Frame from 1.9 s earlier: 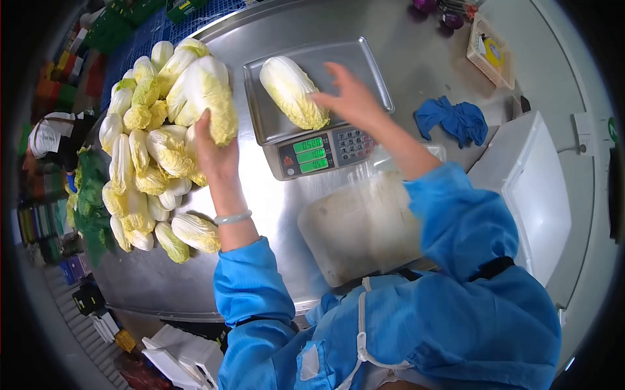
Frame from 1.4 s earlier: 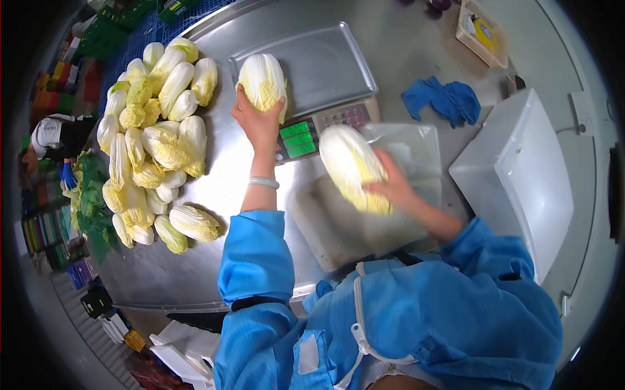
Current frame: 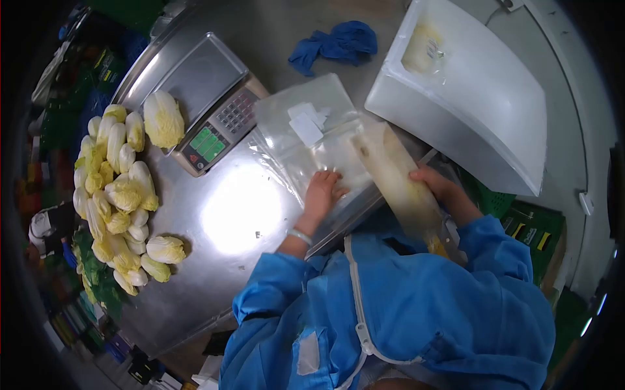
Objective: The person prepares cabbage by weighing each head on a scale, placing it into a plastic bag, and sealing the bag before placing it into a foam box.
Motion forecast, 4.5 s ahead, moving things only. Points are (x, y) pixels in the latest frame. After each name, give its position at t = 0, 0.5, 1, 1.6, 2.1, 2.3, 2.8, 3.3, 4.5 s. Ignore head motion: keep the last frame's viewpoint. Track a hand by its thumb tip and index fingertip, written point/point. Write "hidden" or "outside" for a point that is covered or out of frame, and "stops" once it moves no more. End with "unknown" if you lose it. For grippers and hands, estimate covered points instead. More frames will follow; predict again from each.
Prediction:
napa cabbage head: (402, 187) (392, 213) (383, 213) (317, 237) (262, 279) (269, 270) (260, 272) (302, 250) (310, 266)
stained translucent plastic sheet: (398, 183) (389, 212) (380, 206) (320, 202) (284, 238) (293, 214) (319, 127) stops
clear plastic bag with label: (314, 136) (316, 141) (318, 139) (287, 194) (271, 254) (271, 258) (267, 253) (318, 256) (320, 269)
left hand: (340, 183)/(339, 176) (334, 182)/(332, 176) (347, 174)/(343, 169) (309, 245)/(325, 238) (260, 280)/(280, 281) (256, 280)/(275, 280) (242, 278)/(264, 286) (326, 293)/(334, 290) (323, 303)/(331, 299)
right hand: (410, 174)/(393, 166) (403, 205)/(383, 197) (381, 186)/(370, 196) (300, 205)/(308, 187) (282, 307)/(272, 289) (303, 294)/(300, 286) (281, 236)/(267, 221) (371, 246)/(367, 245) (339, 304)/(339, 301)

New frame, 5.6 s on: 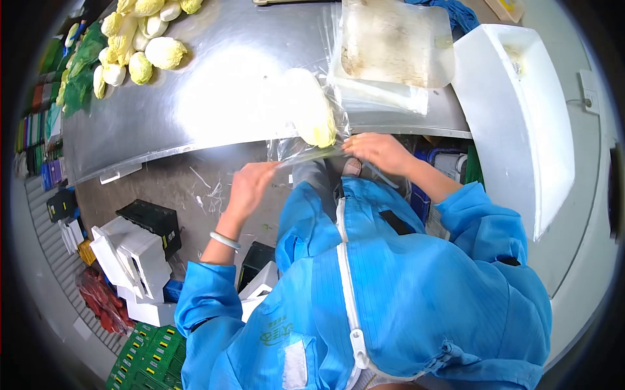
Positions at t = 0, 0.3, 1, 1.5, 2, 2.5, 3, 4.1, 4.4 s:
napa cabbage head: (310, 109) (315, 121) (311, 93) (545, 79) (518, 88) stops
napa cabbage head: outside outside outside outside outside outside outside (276, 57) (280, 52)
stained translucent plastic sheet: (396, 41) (396, 41) (396, 41) (396, 41) (396, 41) (298, 40) (275, 61) stops
clear plastic bag with label: (310, 119) (313, 126) (306, 95) (542, 76) (516, 89) stops
left hand: (275, 172)/(276, 160) (284, 135)/(285, 149) (291, 114)/(308, 83) (500, 47)/(500, 38) (361, 22)/(329, 12) (242, 49)/(245, 51) (225, 75)/(225, 75) (297, 60)/(299, 53) (275, 37)/(269, 35)
right hand: (355, 151)/(353, 151) (337, 117)/(342, 138) (329, 82)/(335, 69) (551, 88)/(548, 82) (518, 91)/(517, 99) outside outside (362, 111)/(362, 107) (308, 76)/(313, 73)

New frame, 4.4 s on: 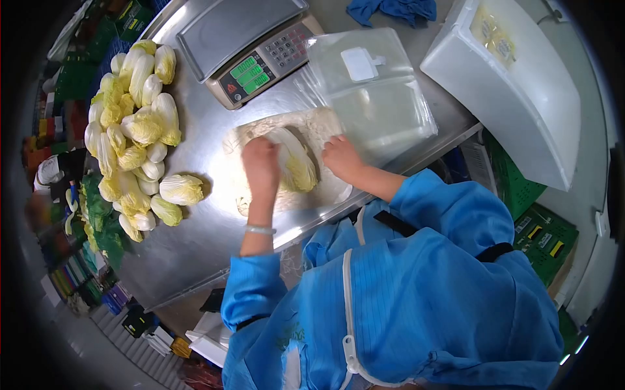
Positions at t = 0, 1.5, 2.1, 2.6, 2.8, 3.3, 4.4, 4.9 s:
napa cabbage head: (292, 160) (292, 160) (297, 156) (437, 160) (437, 168) (415, 145) (305, 196) (287, 201)
stained translucent plastic sheet: (288, 161) (288, 161) (290, 157) (428, 156) (427, 169) (399, 140) (426, 39) (338, 64)
clear plastic bag with label: (371, 93) (371, 93) (371, 93) (369, 93) (379, 89) (401, 78) (303, 200) (288, 203)
left hand: (278, 149)/(272, 150) (216, 167)/(220, 169) (280, 166)/(272, 159) (376, 117)/(373, 108) (379, 102)/(378, 103) (404, 98)/(400, 77) (276, 221)/(295, 227) (261, 233)/(281, 228)
right hand: (326, 161)/(328, 156) (404, 176)/(399, 168) (283, 159)/(301, 139) (447, 149)/(435, 126) (441, 158)/(430, 147) (422, 118)/(412, 106) (597, 245)/(591, 243) (328, 175)/(329, 167)

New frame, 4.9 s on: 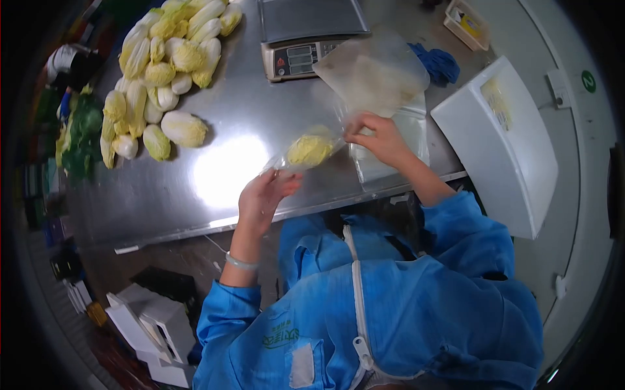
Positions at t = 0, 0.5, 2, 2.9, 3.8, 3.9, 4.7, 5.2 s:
napa cabbage head: (310, 149) (335, 187) (337, 185) (330, 193) (540, 123) (535, 136) (512, 145) (512, 145)
napa cabbage head: (185, 129) (185, 129) (185, 129) (185, 129) (185, 129) (185, 129) (184, 125) (222, 84)
clear plastic bag with label: (308, 153) (341, 209) (352, 203) (331, 195) (539, 122) (533, 136) (512, 145) (512, 145)
left hand: (271, 169)/(290, 174) (320, 247)/(330, 248) (325, 252)/(330, 241) (308, 215)/(306, 219) (399, 117)/(394, 111) (353, 110)/(342, 108) (198, 117)/(169, 132) (215, 97)/(201, 89)
right hand: (351, 143)/(354, 137) (358, 250)/(353, 245) (415, 242)/(417, 218) (349, 219)/(337, 202) (543, 134)/(542, 132) (535, 140)/(539, 145) (454, 90)/(448, 76) (220, 89)/(226, 78)

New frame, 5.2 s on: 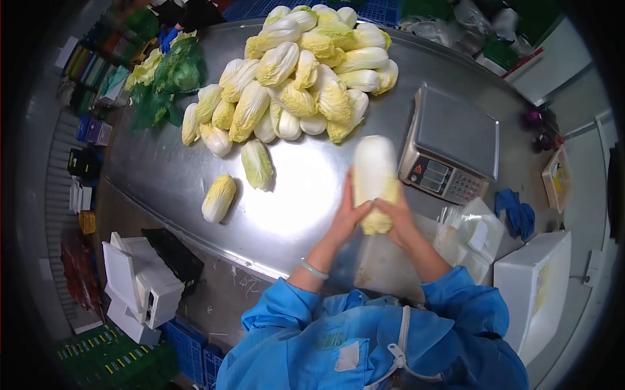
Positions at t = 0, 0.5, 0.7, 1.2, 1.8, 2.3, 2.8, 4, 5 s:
napa cabbage head: (375, 182) (461, 126) (460, 132) (462, 130) (425, 246) (412, 253) (480, 306) (460, 292) (425, 299)
napa cabbage head: (296, 99) (292, 97) (292, 105) (398, 142) (436, 133) stops
stained translucent plastic sheet: (393, 261) (393, 261) (393, 261) (393, 261) (393, 261) (398, 254) (464, 301) (434, 280) (424, 275)
clear plastic bag with label: (471, 239) (471, 239) (471, 239) (471, 239) (471, 239) (471, 239) (471, 239) (468, 242) (408, 287)
left hand: (369, 200)/(351, 170) (312, 92)/(276, 101) (290, 101)/(289, 101) (397, 158)/(393, 146) (405, 180)/(396, 167) (404, 246)/(406, 240) (470, 288)/(476, 280) (467, 294)/(456, 287) (398, 302)/(402, 309)
right hand: (379, 199)/(381, 178) (453, 142)/(474, 121) (489, 143)/(504, 139) (457, 138)/(473, 122) (411, 267)/(438, 245) (423, 247)/(425, 242) (492, 302)/(486, 292) (481, 287)/(475, 275) (420, 334)/(428, 320)

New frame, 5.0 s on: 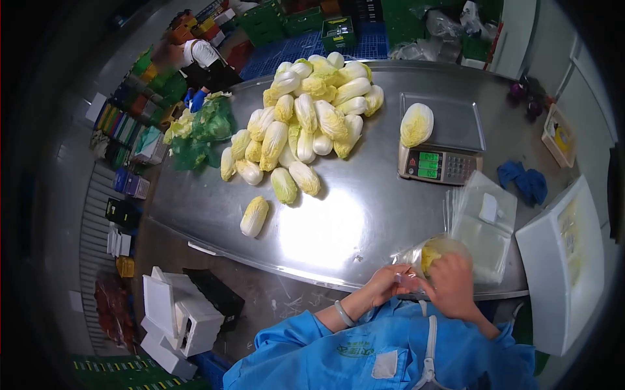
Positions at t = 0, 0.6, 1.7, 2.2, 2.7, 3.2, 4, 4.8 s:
napa cabbage head: (432, 256) (424, 259) (427, 276) (424, 275) (424, 275) (423, 280) (469, 248) (581, 286)
stained translucent plastic sheet: (441, 255) (496, 204) stops
clear plastic bag with label: (422, 261) (422, 262) (423, 288) (419, 289) (420, 287) (417, 281) (451, 243) (581, 286)
left hand: (407, 267)/(414, 273) (407, 261)/(413, 267) (394, 325)/(397, 320) (391, 327)/(384, 312) (395, 325)/(404, 316) (390, 290)/(389, 298) (445, 236)/(447, 235) (487, 228)/(482, 224)
right hand: (428, 282)/(431, 264) (454, 272)/(455, 247) (405, 343)/(405, 341) (445, 346)/(447, 343) (447, 314)/(439, 309) (440, 284)/(438, 292) (508, 235)/(490, 232) (580, 284)/(580, 287)

